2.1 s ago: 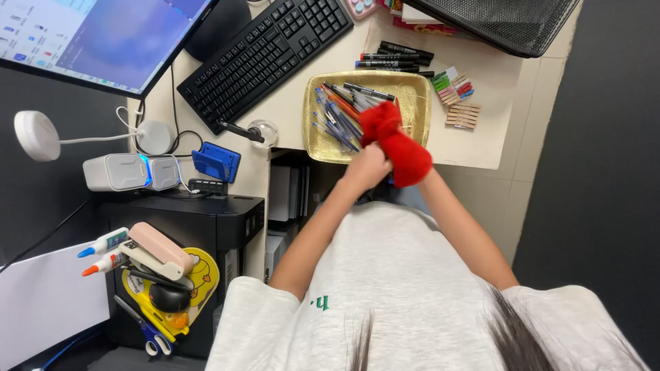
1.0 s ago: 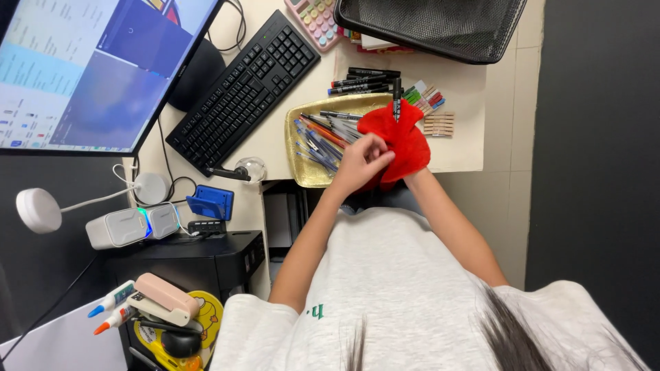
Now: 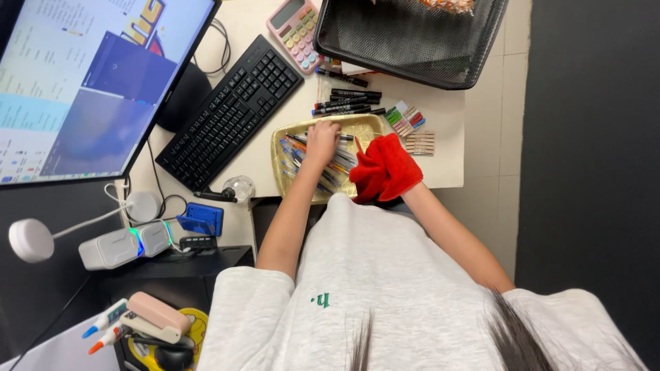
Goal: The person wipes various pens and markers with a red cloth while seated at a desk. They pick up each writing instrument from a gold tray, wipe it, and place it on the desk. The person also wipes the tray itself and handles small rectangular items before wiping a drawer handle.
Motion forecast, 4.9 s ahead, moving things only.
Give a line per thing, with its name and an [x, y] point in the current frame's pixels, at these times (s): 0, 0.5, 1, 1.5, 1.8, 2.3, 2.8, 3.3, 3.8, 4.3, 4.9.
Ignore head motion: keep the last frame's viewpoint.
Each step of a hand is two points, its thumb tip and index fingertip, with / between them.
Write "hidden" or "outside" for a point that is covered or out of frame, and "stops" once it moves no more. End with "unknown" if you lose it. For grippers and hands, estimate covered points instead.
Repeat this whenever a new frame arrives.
red cloth: [386, 169] [384, 172] [384, 164] [383, 166] [388, 170] [383, 181] [398, 183] [406, 193] [380, 169] [364, 159] [341, 170]
black and silver marker pen: [334, 136] [340, 136] [353, 128] [363, 121] [369, 129] [326, 92] [323, 70] stops
clear ballpoint pen: hidden hidden hidden hidden hidden hidden [326, 159] [322, 169] [384, 215] [342, 182] [313, 117]
left hand: [337, 131]/[339, 130] [339, 149]/[345, 144] [380, 198]/[379, 185] [371, 177]/[365, 166] [365, 151]/[363, 147] [343, 110]/[336, 94] [326, 155]/[316, 158] [324, 158]/[319, 162] [389, 208]/[384, 193] [360, 186]/[354, 175] [321, 104]/[326, 104]
right hand: [382, 140]/[376, 146] [359, 168]/[364, 160] [374, 156]/[370, 143] [360, 149]/[360, 158] [371, 144]/[361, 152] [363, 186]/[361, 174] [369, 176]/[373, 164] [376, 217]/[378, 188] [380, 147]/[371, 154] [355, 137]/[341, 149] [332, 141]/[314, 144]

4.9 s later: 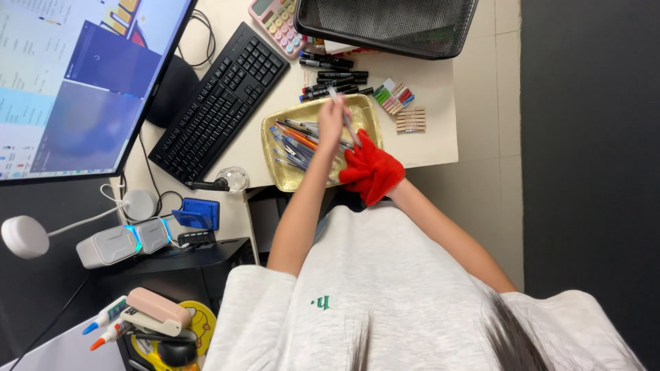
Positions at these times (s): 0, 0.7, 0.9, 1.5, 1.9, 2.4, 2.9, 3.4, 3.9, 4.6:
red cloth: [371, 170] [391, 143] [389, 147] [389, 136] [398, 135] [394, 152] [385, 165] [390, 152] [386, 146] [399, 134]
clear ballpoint pen: [344, 116] [346, 67] stops
clear ballpoint pen: hidden [326, 117] [324, 121] [379, 154] [390, 162] [380, 107] [345, 76] [307, 90] stops
clear ballpoint pen: hidden hidden hidden hidden hidden hidden hidden [326, 127] [366, 122] [402, 112]
left hand: [344, 101]/[349, 101] [318, 124]/[321, 116] [314, 128]/[319, 121] [377, 167]/[376, 159] [394, 170]/[391, 162] [382, 124]/[379, 123] [346, 86]/[343, 72] [320, 126]/[323, 121] [360, 132]/[360, 127] [395, 164]/[391, 154]
right hand: [362, 141]/[343, 143] [372, 131]/[376, 119] [364, 139]/[360, 118] [397, 109]/[389, 113] [398, 104]/[383, 106] [385, 120]/[372, 128] [361, 170]/[358, 160] [380, 132]/[380, 137] [393, 119]/[378, 123] [405, 98]/[394, 110]

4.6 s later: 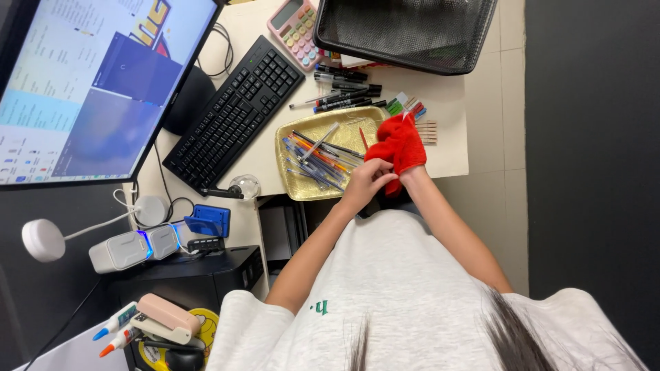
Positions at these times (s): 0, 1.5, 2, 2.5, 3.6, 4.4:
red cloth: [399, 147] [380, 156] [382, 153] [380, 149] [398, 155] [402, 160]
clear ballpoint pen: [402, 126] [324, 96] stops
clear ballpoint pen: [321, 142] [328, 126] [368, 156] [365, 156] [384, 158] [399, 145]
left hand: [394, 176]/[390, 166] [331, 135]/[328, 130] [371, 153]/[368, 150] [372, 156]/[363, 150] [388, 161]/[382, 158] [389, 169]/[377, 162]
right hand: [406, 114]/[395, 124] [401, 137]/[380, 135] [388, 132]/[377, 127] [391, 148]/[384, 126] [382, 147]/[368, 143] [366, 155]/[367, 148]

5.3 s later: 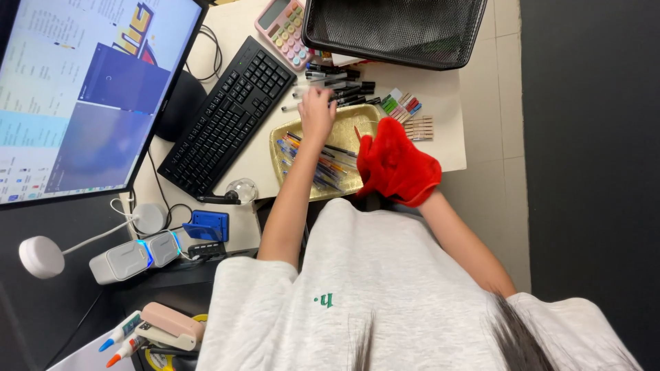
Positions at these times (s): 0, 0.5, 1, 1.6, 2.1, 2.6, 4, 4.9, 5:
red cloth: [397, 164] [405, 159] [402, 159] [406, 145] [399, 167] [387, 180] [420, 137] [411, 147] [411, 152]
clear ballpoint pen: hidden [333, 157] [376, 153] [396, 127] [378, 138] [324, 96] [323, 87] hidden hidden
clear ballpoint pen: hidden hidden hidden hidden hidden hidden [411, 173] [413, 118] [413, 121]
left hand: [337, 104]/[332, 99] [332, 152]/[337, 146] [371, 163]/[369, 162] [400, 177]/[395, 161] [382, 135]/[376, 127] [328, 92]/[330, 92] [410, 178]/[406, 165] [400, 165]/[390, 167] [397, 154]/[386, 157]
right hand: [367, 165]/[366, 147] [380, 160]/[372, 132] [374, 148]/[372, 140] [411, 110]/[399, 120] [369, 157]/[368, 143] [361, 184]/[362, 180] [420, 110]/[402, 113] [409, 114]/[399, 113] [401, 128]/[395, 114]

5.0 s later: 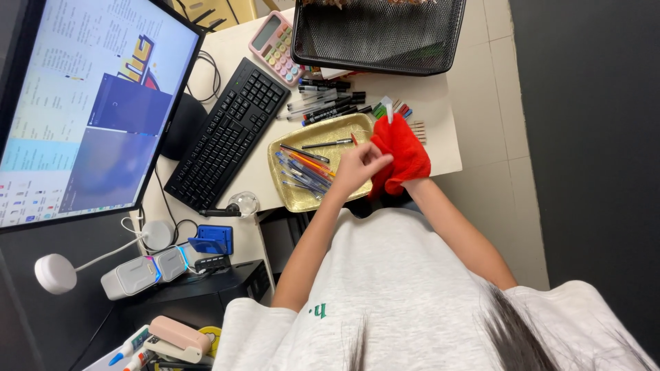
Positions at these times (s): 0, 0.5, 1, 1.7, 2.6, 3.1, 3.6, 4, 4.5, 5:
red cloth: [400, 154] [383, 177] [392, 169] [393, 171] [397, 157] [413, 138] [389, 155] [378, 176] [386, 149] [406, 134]
clear ballpoint pen: [389, 113] [334, 99] [326, 88] [326, 88] [326, 88] hidden hidden hidden hidden hidden
blue ballpoint pen: hidden hidden hidden [317, 171] [377, 141] [401, 159] [358, 141] [334, 99] [329, 96] hidden
blue ballpoint pen: hidden hidden hidden hidden hidden [378, 197] [370, 168] [365, 148] [359, 125] [397, 166]
left hand: [387, 157]/[377, 160] [339, 102]/[343, 97] [320, 137]/[323, 140] [316, 169]/[326, 157] [368, 155]/[368, 148] [400, 169]/[404, 167] [372, 135]/[367, 142] [340, 102]/[343, 102] [365, 118]/[359, 120] [395, 157]/[382, 140]
right hand: [389, 131]/[384, 118] [364, 175]/[365, 174] [363, 189]/[377, 177] [368, 187]/[374, 172] [382, 135]/[371, 132] [427, 106]/[410, 111] [390, 127]/[378, 122] [370, 151]/[364, 154] [377, 131]/[365, 123] [409, 113]/[401, 112]

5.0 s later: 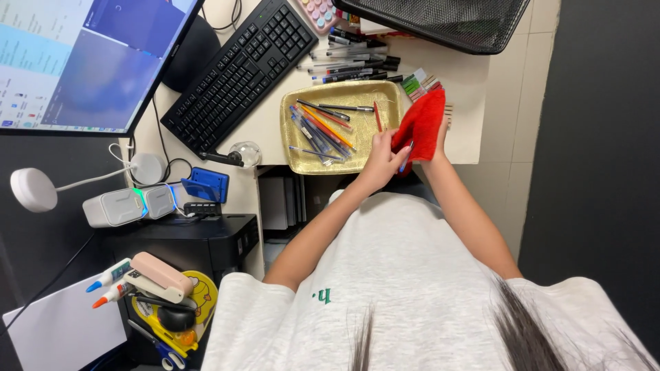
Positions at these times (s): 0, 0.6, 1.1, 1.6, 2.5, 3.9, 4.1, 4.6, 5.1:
red cloth: [421, 126] [406, 137] [385, 153] [400, 154] [396, 164] [385, 159] [384, 163] [399, 152] [344, 196]
blue ballpoint pen: [406, 157] [406, 119] [364, 121] [378, 120] [361, 137] [372, 118] [361, 74] [347, 66] hidden
thin blue pen refill: [315, 154] [315, 154] [315, 154] [320, 152] [343, 131] hidden hidden hidden hidden
left hand: [407, 148]/[396, 127] [395, 134]/[390, 129] [360, 112]/[366, 112] [338, 161]/[336, 152] [340, 126]/[344, 122] [371, 114]/[367, 98] [362, 88]/[360, 70] [358, 129]/[367, 126] [329, 200]/[337, 191]
right hand: [428, 104]/[419, 101] [406, 110]/[390, 121] [378, 138]/[371, 141] [394, 132]/[387, 140] [387, 149]/[381, 158] [383, 136]/[371, 140] [385, 143]/[371, 140] [400, 141]/[384, 129] [330, 158]/[322, 154]

